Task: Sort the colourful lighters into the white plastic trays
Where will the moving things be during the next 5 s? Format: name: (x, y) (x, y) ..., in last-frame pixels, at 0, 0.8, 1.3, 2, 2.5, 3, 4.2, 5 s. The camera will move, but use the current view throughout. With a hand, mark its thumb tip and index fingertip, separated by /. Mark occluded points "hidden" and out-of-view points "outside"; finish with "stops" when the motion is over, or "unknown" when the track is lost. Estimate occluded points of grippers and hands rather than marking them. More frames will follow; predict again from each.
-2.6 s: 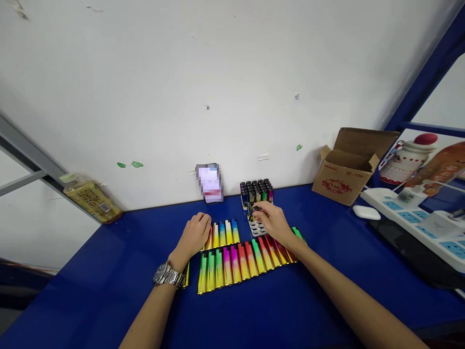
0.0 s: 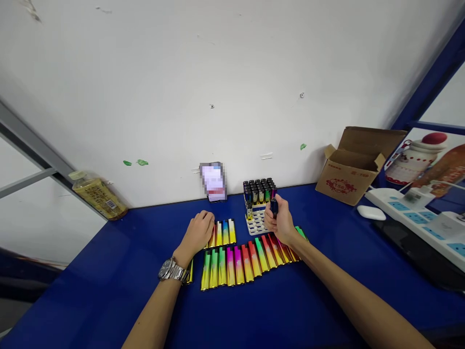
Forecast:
blue and gold lighter: (274, 206) (270, 209) (266, 210) (252, 214) stops
white and gold lighter: (232, 231) (232, 231) (232, 231) (232, 231) (232, 231) (231, 226) (269, 210) (268, 211)
right hand: (274, 196)/(273, 213) (268, 200)/(270, 215) (267, 198)/(265, 206) (253, 211)/(250, 216) (240, 225)/(246, 232) (232, 232)/(234, 233) (268, 201)/(270, 216) (268, 201)/(269, 216)

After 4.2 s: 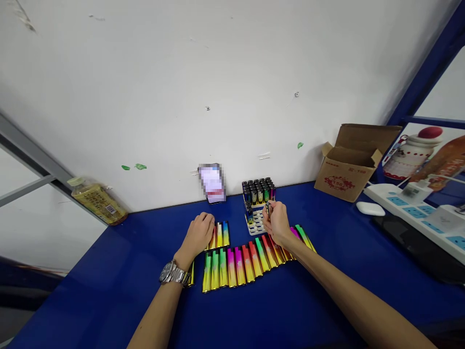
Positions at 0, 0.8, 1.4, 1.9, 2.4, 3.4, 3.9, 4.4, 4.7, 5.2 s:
white and gold lighter: (268, 209) (267, 211) (256, 212) (252, 219) stops
blue and gold lighter: (226, 233) (226, 233) (226, 233) (226, 233) (225, 228) (275, 205) (270, 208) (265, 211) (262, 213) (253, 222)
right hand: (267, 201)/(269, 215) (267, 201)/(268, 215) (256, 208)/(254, 210) (247, 218)/(260, 225) (226, 229)/(229, 231) (276, 196)/(271, 212) unknown

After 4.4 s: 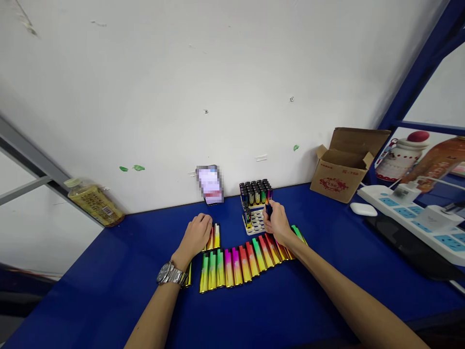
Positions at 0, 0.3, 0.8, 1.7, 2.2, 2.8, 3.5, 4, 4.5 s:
white plastic tray with holes: (257, 222) (257, 222) (257, 222) (242, 222) stops
blue and gold lighter: (262, 212) (259, 214) (251, 223) (229, 223) stops
green and gold lighter: (299, 235) (299, 235) (299, 235) (299, 235) (299, 235) (299, 235) (296, 215) (260, 210) hidden
left hand: (210, 220)/(213, 223) (210, 220)/(212, 223) (211, 220)/(213, 224) (210, 218)/(212, 224) (192, 218)/(196, 219) (213, 248)/(207, 230) (210, 242)/(206, 228) (226, 226)/(223, 214) (228, 230)/(225, 217)

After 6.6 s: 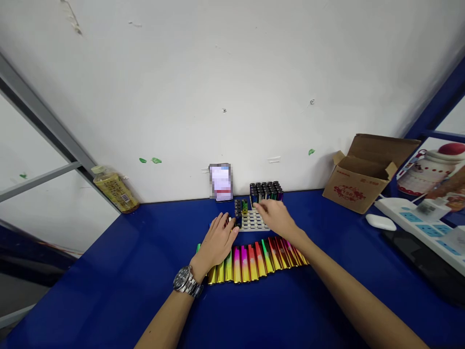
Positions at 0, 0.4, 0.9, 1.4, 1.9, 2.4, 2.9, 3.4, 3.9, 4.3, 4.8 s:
magenta and gold lighter: (302, 255) (302, 255) (296, 231) (265, 206) (264, 212) (264, 212) (258, 211) (249, 209) stops
magenta and gold lighter: (294, 254) (294, 254) (294, 254) (294, 254) (294, 254) (294, 254) (294, 254) (294, 254) (294, 254) (294, 254) (285, 218)
right hand: (255, 205)/(259, 215) (293, 234)/(305, 241) (295, 228)/(299, 230) (259, 202)/(263, 205) (263, 201)/(264, 218) (262, 205)/(263, 217) (258, 199)/(256, 212) (255, 205)/(249, 206) (255, 208)/(257, 217) (292, 235)/(301, 242) (281, 212)/(286, 217)

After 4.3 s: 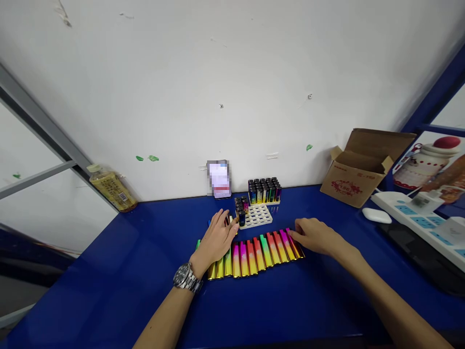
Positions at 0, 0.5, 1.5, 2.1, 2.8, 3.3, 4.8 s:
magenta and gold lighter: (295, 245) (282, 213) (260, 212) (260, 212) (253, 208) (249, 208) (248, 208)
magenta and gold lighter: (287, 245) (287, 245) (287, 245) (287, 245) (287, 245) hidden (274, 201)
right hand: (290, 230)/(299, 236) (280, 208)/(284, 212) (256, 207)/(252, 211) (257, 204)/(254, 213) (254, 200)/(249, 203) (259, 207)/(250, 208) (268, 204)/(268, 202)

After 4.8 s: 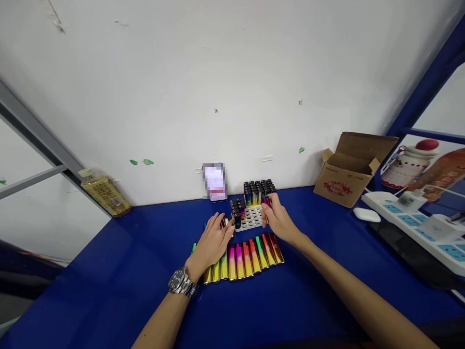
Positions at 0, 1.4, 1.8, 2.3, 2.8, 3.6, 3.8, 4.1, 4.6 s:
magenta and gold lighter: (267, 204) (255, 212) (248, 210) (245, 215) stops
red and gold lighter: (276, 248) (276, 248) (276, 248) (276, 248) (276, 248) (275, 220) (265, 211) (260, 210) (264, 212)
right hand: (263, 206)/(263, 205) (255, 204)/(254, 218) (249, 205)/(248, 209) (250, 212)/(246, 219) (249, 213)/(248, 222) (270, 217)/(270, 218) (261, 206)/(261, 202) (258, 199)/(252, 206) (264, 204)/(264, 215)

